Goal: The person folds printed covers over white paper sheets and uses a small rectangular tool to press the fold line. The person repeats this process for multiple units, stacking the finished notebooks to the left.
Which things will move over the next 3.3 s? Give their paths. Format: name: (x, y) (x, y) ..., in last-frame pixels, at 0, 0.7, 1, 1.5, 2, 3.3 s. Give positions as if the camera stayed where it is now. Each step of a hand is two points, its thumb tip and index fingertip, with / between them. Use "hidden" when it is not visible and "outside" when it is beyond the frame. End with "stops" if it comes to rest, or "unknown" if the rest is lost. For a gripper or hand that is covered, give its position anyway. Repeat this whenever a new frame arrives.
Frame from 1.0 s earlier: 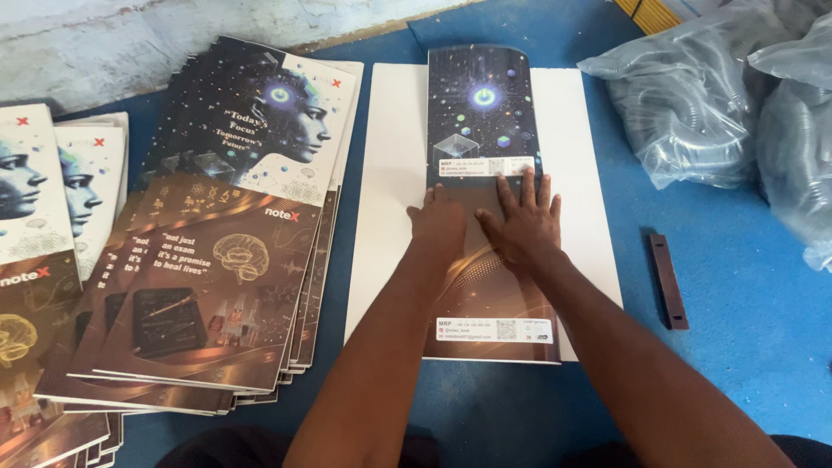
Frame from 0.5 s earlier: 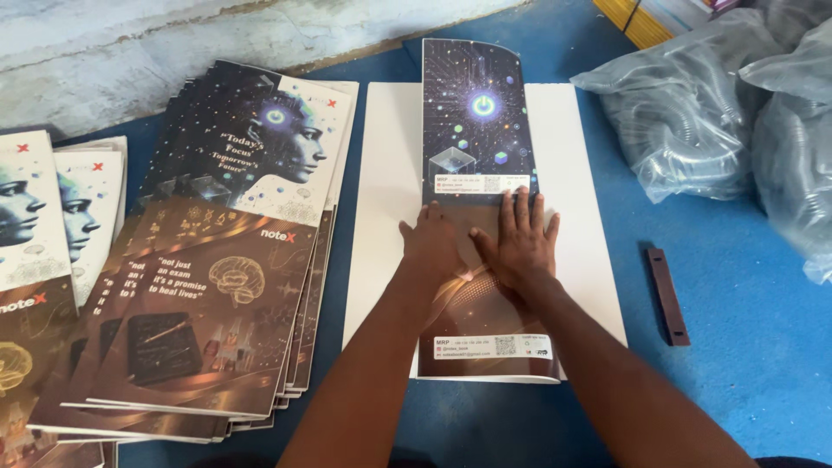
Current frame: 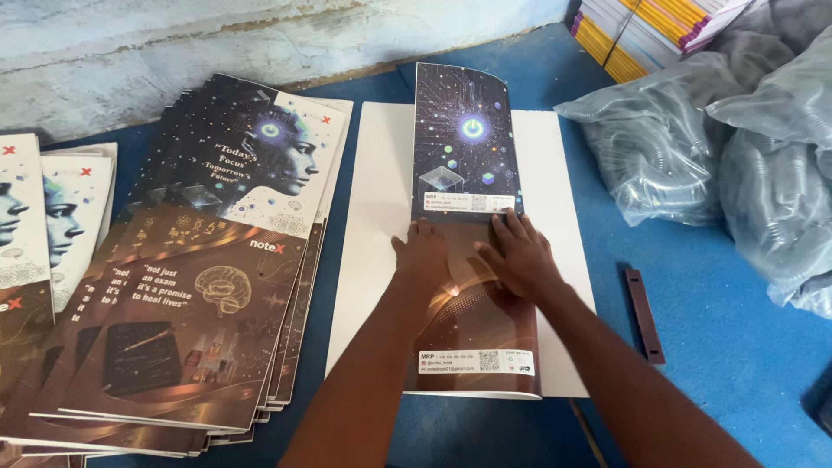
dark brown rectangular pressing tool: (643, 316) (643, 316) (643, 316) (644, 314) (580, 265) (517, 224)
left hand: (453, 295)/(435, 230) (455, 292)/(434, 227) (455, 294)/(435, 225) (456, 292)/(434, 226) (456, 294)/(434, 227) (454, 291)/(458, 232)
right hand: (476, 249)/(498, 215) (596, 266)/(611, 257) (625, 305)/(641, 293) (637, 322)/(646, 309) (585, 275)/(586, 248) (530, 232)/(511, 225)

